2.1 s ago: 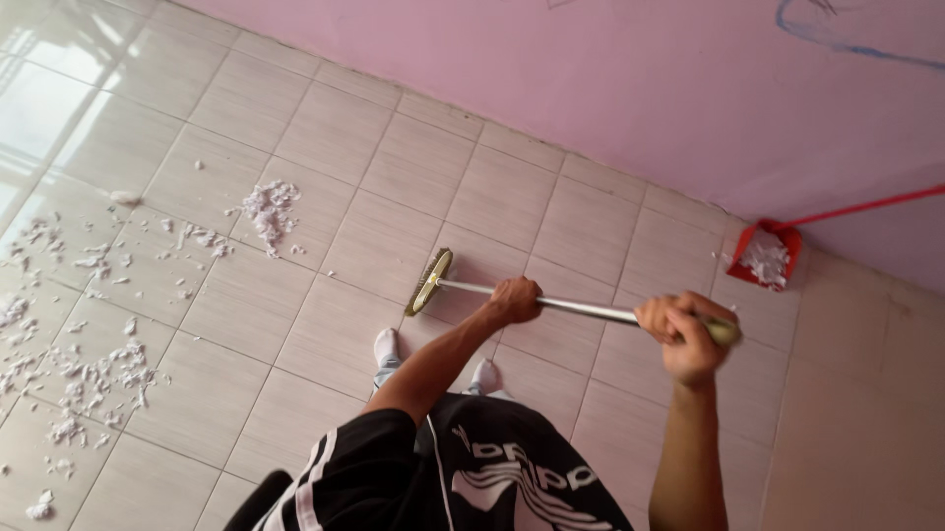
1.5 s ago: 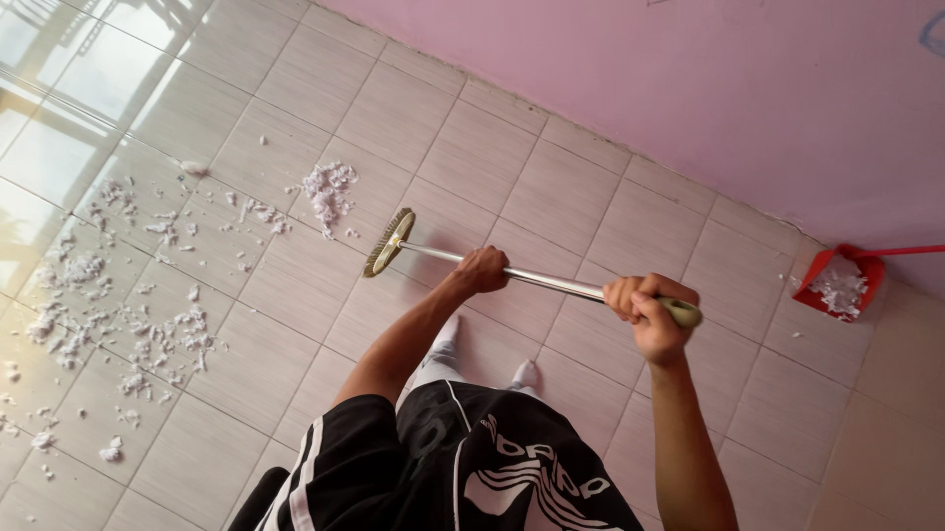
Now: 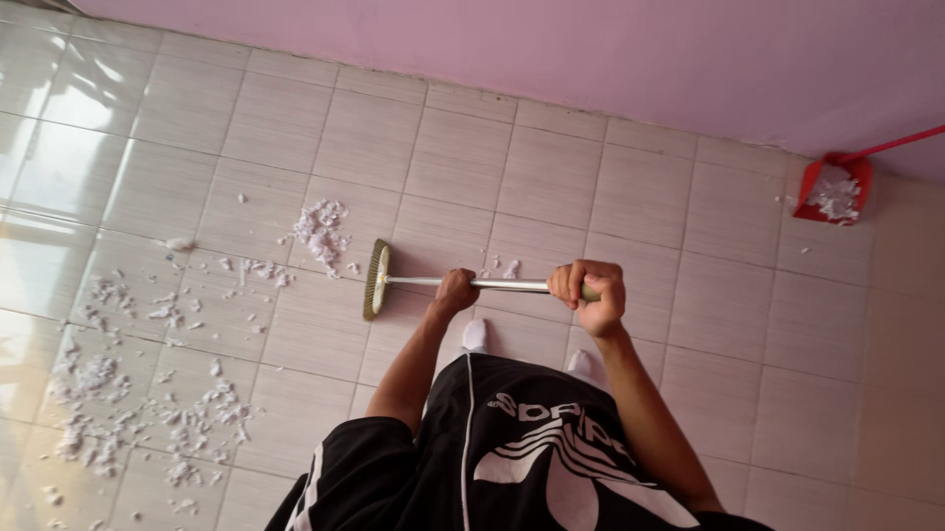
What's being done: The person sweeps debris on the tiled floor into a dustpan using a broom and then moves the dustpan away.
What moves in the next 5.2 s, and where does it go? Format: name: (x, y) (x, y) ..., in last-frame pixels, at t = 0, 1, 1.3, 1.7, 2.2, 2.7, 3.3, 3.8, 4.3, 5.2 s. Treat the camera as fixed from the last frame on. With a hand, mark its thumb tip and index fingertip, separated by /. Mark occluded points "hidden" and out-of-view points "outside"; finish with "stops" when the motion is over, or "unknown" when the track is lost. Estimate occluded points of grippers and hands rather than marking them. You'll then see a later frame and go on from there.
broom with metal handle and olive head: (484, 283) (692, 343) (715, 361) (652, 352) (550, 325) (530, 322) (562, 330) (674, 325) (780, 342) (675, 332)
left hand: (475, 285)/(474, 286) (653, 328)/(650, 330) (667, 343)/(663, 346) (617, 337)/(608, 341) (531, 319)/(525, 323) (522, 319)/(516, 323) (545, 326)/(545, 328) (643, 317)/(640, 316) (737, 325)/(730, 319) (636, 327)/(628, 327)
right hand: (590, 282)/(580, 300) (910, 404)/(888, 417) outside (921, 401)/(888, 417) (712, 325)/(704, 339) (662, 314)/(648, 332) (702, 323)/(696, 345) (854, 328)/(848, 349) outside (903, 345)/(881, 362)

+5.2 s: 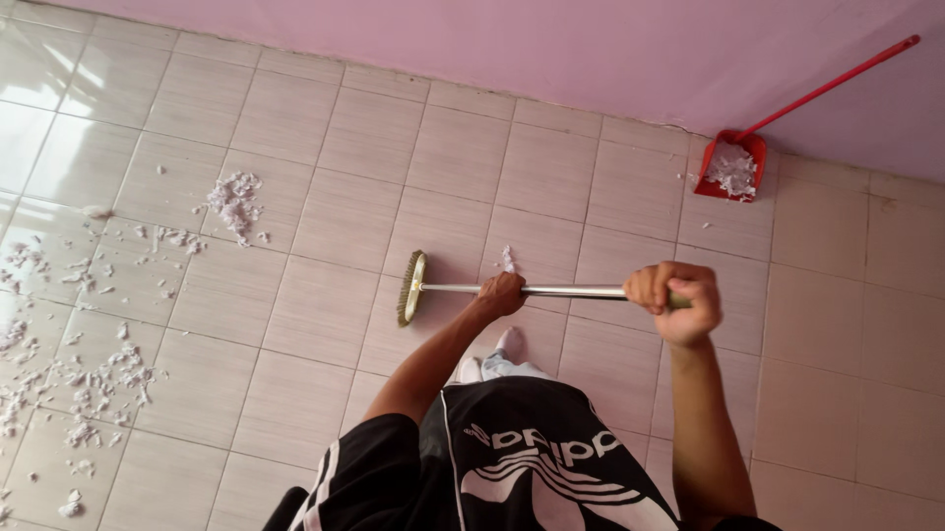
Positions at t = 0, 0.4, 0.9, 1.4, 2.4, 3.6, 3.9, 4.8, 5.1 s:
broom with metal handle and olive head: (534, 291) (495, 288) (498, 288) (520, 281) (733, 287) (632, 282) (622, 291) (635, 280) (673, 272)
left hand: (525, 294)/(519, 295) (497, 289)/(493, 290) (496, 293)/(493, 297) (511, 284)/(506, 286) (694, 288)/(688, 286) (609, 289)/(596, 293) (596, 294)/(589, 297) (600, 286)/(594, 289) (627, 279)/(622, 280)
right hand: (681, 285)/(667, 304) (567, 276)/(563, 289) (559, 279)/(568, 296) (601, 263)/(610, 278) (920, 284)/(925, 298) (790, 225)/(778, 240) (757, 256)/(760, 273) (787, 227)/(790, 244) (854, 212)/(857, 227)

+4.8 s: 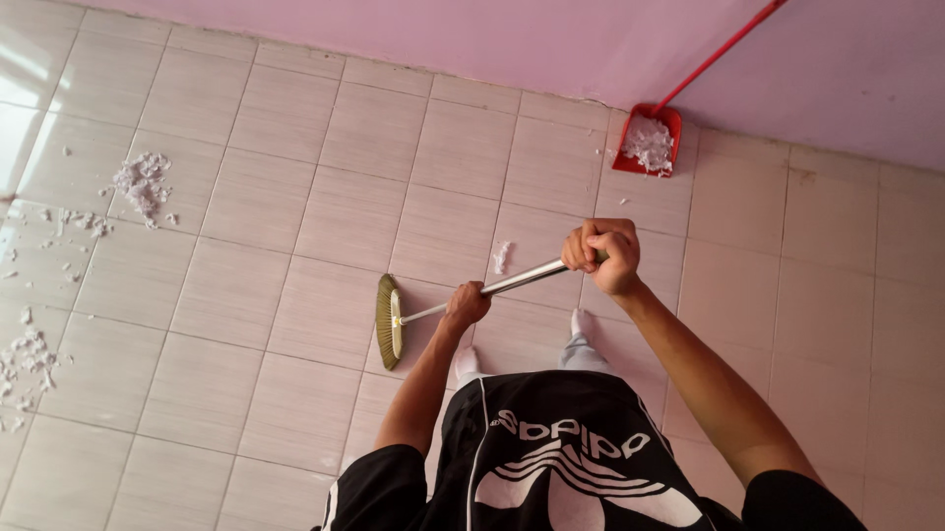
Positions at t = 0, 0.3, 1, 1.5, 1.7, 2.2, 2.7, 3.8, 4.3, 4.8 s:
broom with metal handle and olive head: (496, 288) (535, 281) (670, 267) (633, 303) (600, 319) (585, 337) (597, 321) (686, 216) (696, 248) (663, 278)
left hand: (488, 292)/(485, 295) (515, 286)/(512, 287) (632, 265)/(628, 267) (606, 297)/(596, 301) (580, 314)/(568, 319) (570, 330)/(560, 333) (567, 314)/(563, 320) (630, 227)/(627, 229) (643, 249)/(641, 249) (620, 272)/(613, 277)
right hand: (594, 242)/(598, 259) (666, 231)/(669, 246) (881, 233)/(883, 250) (837, 245)/(836, 263) (772, 248)/(772, 267) (696, 283)/(704, 296) (703, 259)/(715, 268) (879, 148)/(891, 167) (879, 210)/(900, 229) (873, 203)/(880, 225)

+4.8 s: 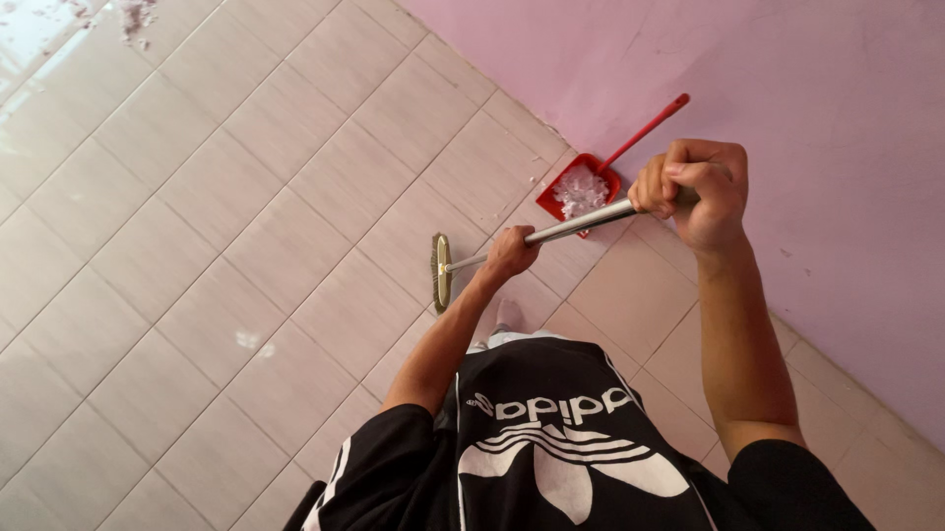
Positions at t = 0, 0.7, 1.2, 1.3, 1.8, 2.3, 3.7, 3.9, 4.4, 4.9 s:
broom with metal handle and olive head: (543, 235) (531, 244) (541, 242) (543, 240) (575, 231) (595, 212) (717, 194) (699, 215) (626, 240) (611, 220)
left hand: (538, 241)/(532, 245) (528, 253)/(515, 256) (531, 248)/(523, 252) (531, 245)/(523, 248) (549, 238)/(541, 239) (555, 216)/(554, 213) (665, 192)/(654, 189) (652, 210)/(639, 213) (589, 239)/(580, 241) (572, 225)/(562, 228)
right hand: (678, 169)/(682, 196) (638, 173)/(644, 191) (636, 186)/(644, 203) (640, 179)/(648, 196) (707, 161)/(710, 179) (755, 151)/(756, 168) outside outside (864, 136)/(838, 167) (812, 117)/(781, 154)

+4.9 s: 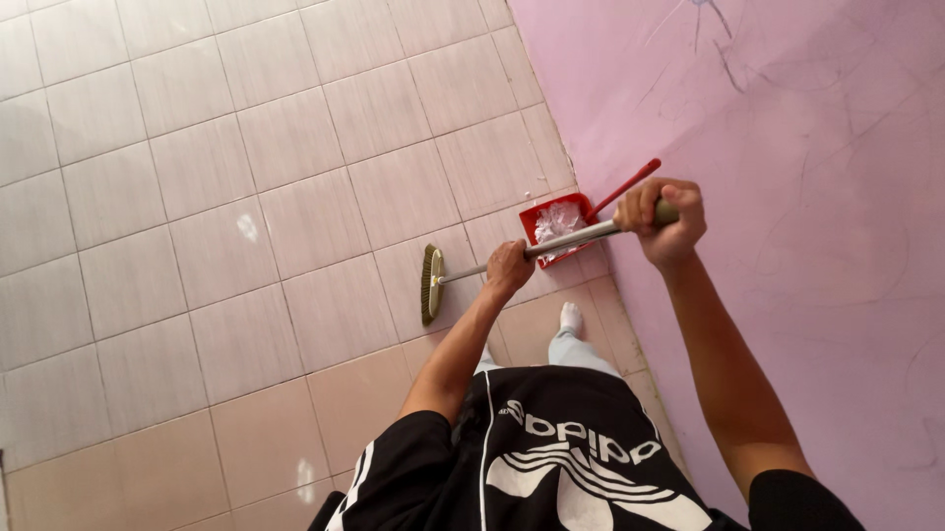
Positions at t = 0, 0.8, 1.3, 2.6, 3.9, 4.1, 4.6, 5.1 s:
broom with metal handle and olive head: (540, 249) (554, 189) (557, 165) (526, 164) (468, 164) (474, 164) (521, 152) (512, 142)
left hand: (532, 256)/(524, 256) (545, 209)/(543, 212) (555, 186)/(546, 194) (524, 186)/(523, 189) (469, 190)/(467, 193) (481, 187)/(476, 191) (524, 178)/(521, 184) (513, 171)/(505, 177)
right hand: (672, 191)/(655, 221) (626, 105)/(635, 130) (653, 71)/(653, 99) (592, 59)/(600, 86) (531, 72)/(536, 97) (537, 69)/(542, 93) (576, 44)/(583, 70) (631, 30)/(625, 63)

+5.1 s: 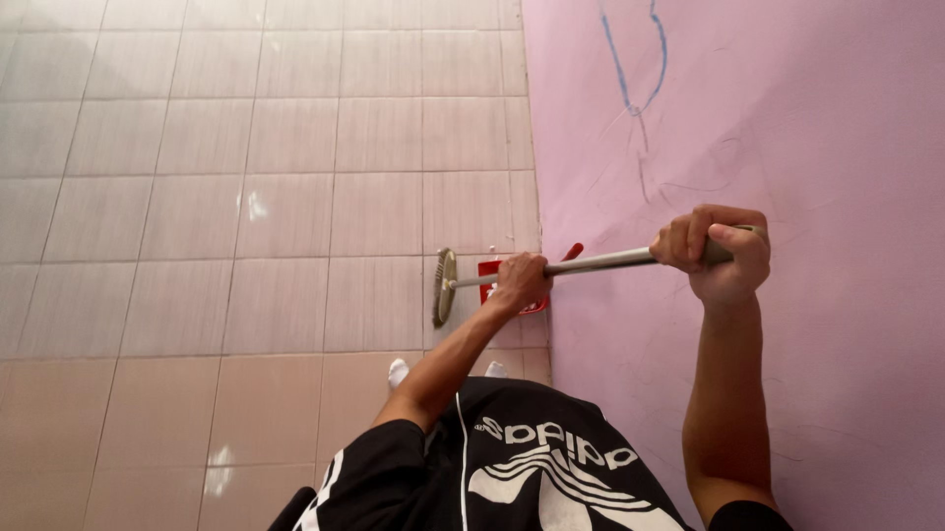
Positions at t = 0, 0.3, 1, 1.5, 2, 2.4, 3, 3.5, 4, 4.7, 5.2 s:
broom with metal handle and olive head: (561, 267) (505, 258) (525, 251) (549, 261) (534, 275) (481, 288) (430, 283) (350, 282) (330, 261) (249, 163) (178, 106)
left hand: (551, 275)/(541, 278) (499, 264)/(492, 268) (521, 260)/(519, 259) (551, 270)/(540, 274) (537, 279)/(528, 285) (482, 294)/(478, 297) (437, 290)/(429, 298) (371, 292)/(364, 301) (353, 276)/(348, 286) (282, 197)/(277, 208) (223, 147)/(219, 157)
right hand: (719, 234)/(705, 258) (624, 233)/(617, 252) (601, 231)/(598, 252) (623, 220)/(623, 244) (658, 249)/(647, 271) (570, 280)/(579, 290) (511, 236)/(520, 250) (393, 224)/(407, 239) (356, 193)/(373, 207) (262, 67)/(278, 81) (180, 4)/(195, 20)

